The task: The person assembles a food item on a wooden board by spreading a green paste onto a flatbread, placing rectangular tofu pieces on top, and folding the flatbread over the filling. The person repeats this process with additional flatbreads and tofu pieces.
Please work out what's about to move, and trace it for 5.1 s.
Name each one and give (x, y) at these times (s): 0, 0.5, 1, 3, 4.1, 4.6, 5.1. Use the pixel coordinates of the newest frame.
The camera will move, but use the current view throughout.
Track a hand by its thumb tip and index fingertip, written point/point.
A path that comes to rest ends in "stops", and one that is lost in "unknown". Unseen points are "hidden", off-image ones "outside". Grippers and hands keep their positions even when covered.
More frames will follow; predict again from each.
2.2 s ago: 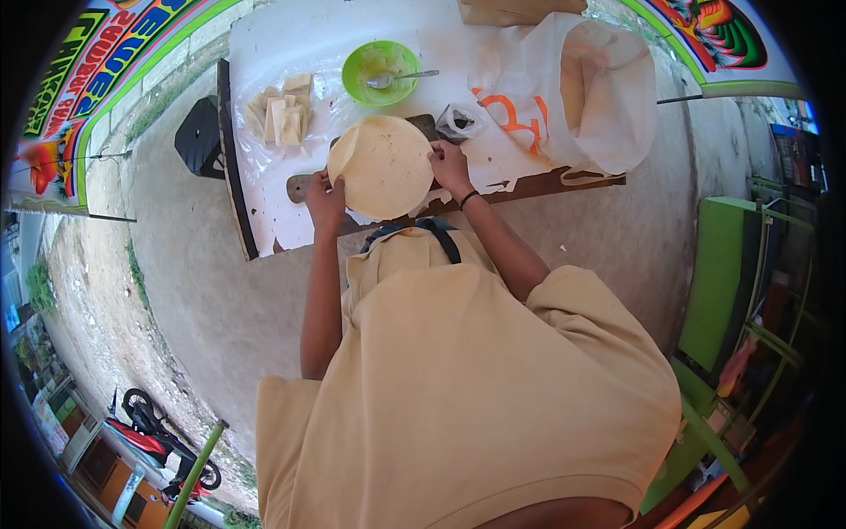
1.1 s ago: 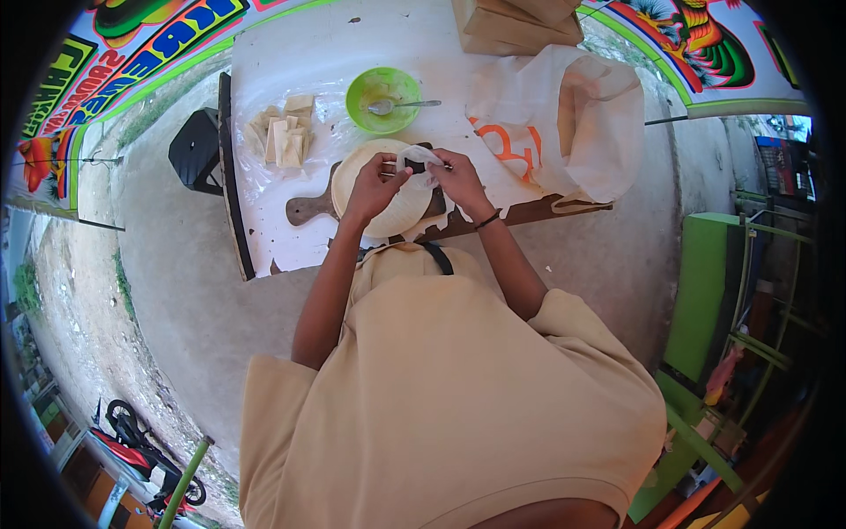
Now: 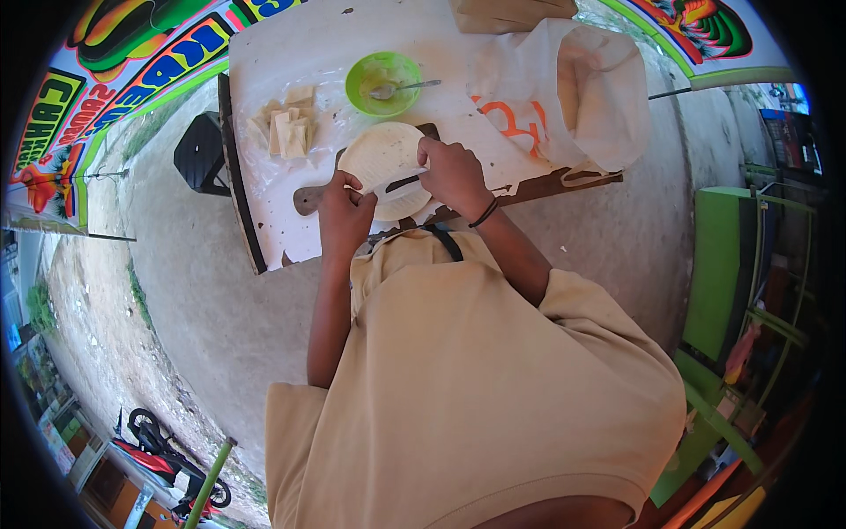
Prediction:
small plastic bag of dark filling: (400, 184) (401, 185) (372, 175) (486, 139) stops
left hand: (371, 193)/(360, 195) (361, 199)/(351, 196) (356, 178)/(349, 175) (362, 188)/(358, 190) (313, 141)/(304, 150) (297, 135)/(286, 134) (300, 145)/(288, 136)
right hand: (423, 172)/(425, 163) (419, 181)/(415, 167) (368, 205)/(361, 175) (424, 147)/(421, 142) (420, 159)/(427, 133) stops

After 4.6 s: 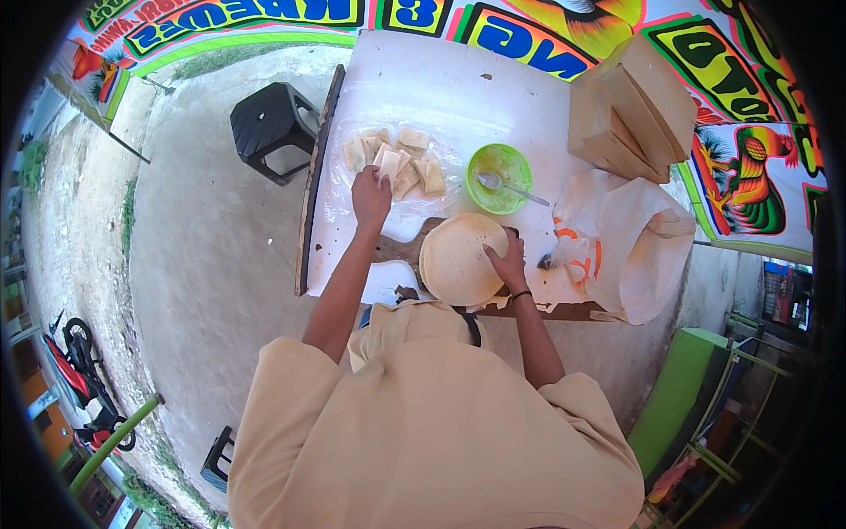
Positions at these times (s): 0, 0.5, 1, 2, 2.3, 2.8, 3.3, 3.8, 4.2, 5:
long pale folded parcel: (389, 165) (397, 166) (397, 166) (397, 166) (402, 167) (410, 165) (404, 175) stops
rectangular folded parcel: hidden (379, 155) (379, 159) (381, 160) (380, 161) (380, 161) (379, 161) (362, 156) (350, 153) (444, 257)
squarish folded parcel: hidden hidden hidden hidden hidden hidden hidden hidden (351, 142) (463, 242)
left hand: (390, 173)/(379, 166) (386, 182)/(378, 167) (394, 190)/(390, 180) (406, 192)/(396, 179) (408, 192)/(398, 178) (407, 176)/(394, 165) (378, 176)/(363, 166) (376, 168)/(358, 160) (357, 165)/(343, 153) (451, 262)/(442, 240)
right hand: (485, 246)/(503, 225) (480, 249)/(499, 227) (480, 252)/(499, 229) (483, 255)/(503, 229) (482, 254)/(503, 228) (481, 254)/(501, 230) (478, 255)/(498, 229) (479, 255)/(498, 229) (483, 251)/(498, 231) (525, 181)/(538, 196)

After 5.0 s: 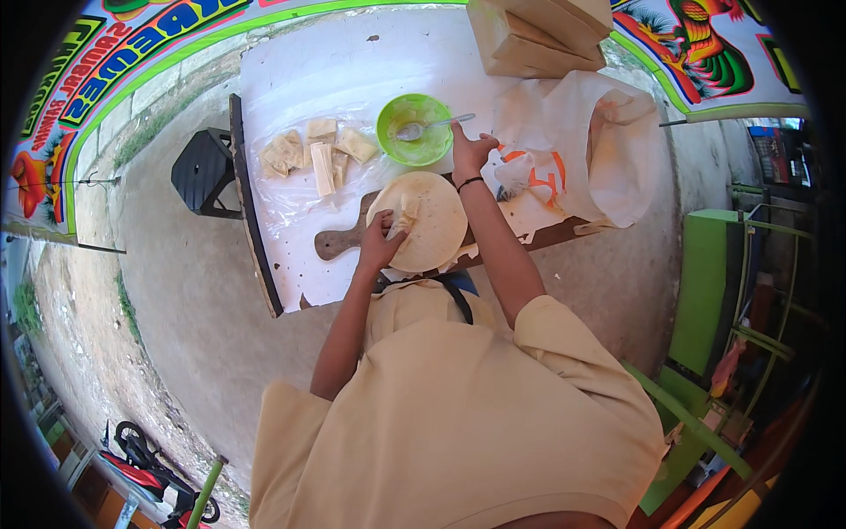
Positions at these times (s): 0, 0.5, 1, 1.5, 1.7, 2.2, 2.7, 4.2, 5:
metal spoon: (431, 126) (436, 124) (440, 133) (432, 129) (427, 133) (430, 132) (437, 127) (443, 198) (447, 217)
left hand: (408, 231)/(393, 213) (404, 225)/(393, 213) (401, 223)/(391, 212) (399, 221)/(391, 212) (398, 221)/(391, 212) (398, 221)/(390, 211) (396, 220)/(388, 211) (397, 229)/(383, 213) (413, 233)/(397, 237)
right hand: (452, 122)/(475, 132) (454, 117)/(455, 113) (451, 132)/(450, 130) (437, 140)/(436, 133) (437, 140)/(437, 131) (449, 131)/(444, 127) (448, 123)/(443, 122) (489, 196)/(477, 194) (482, 210)/(472, 209)

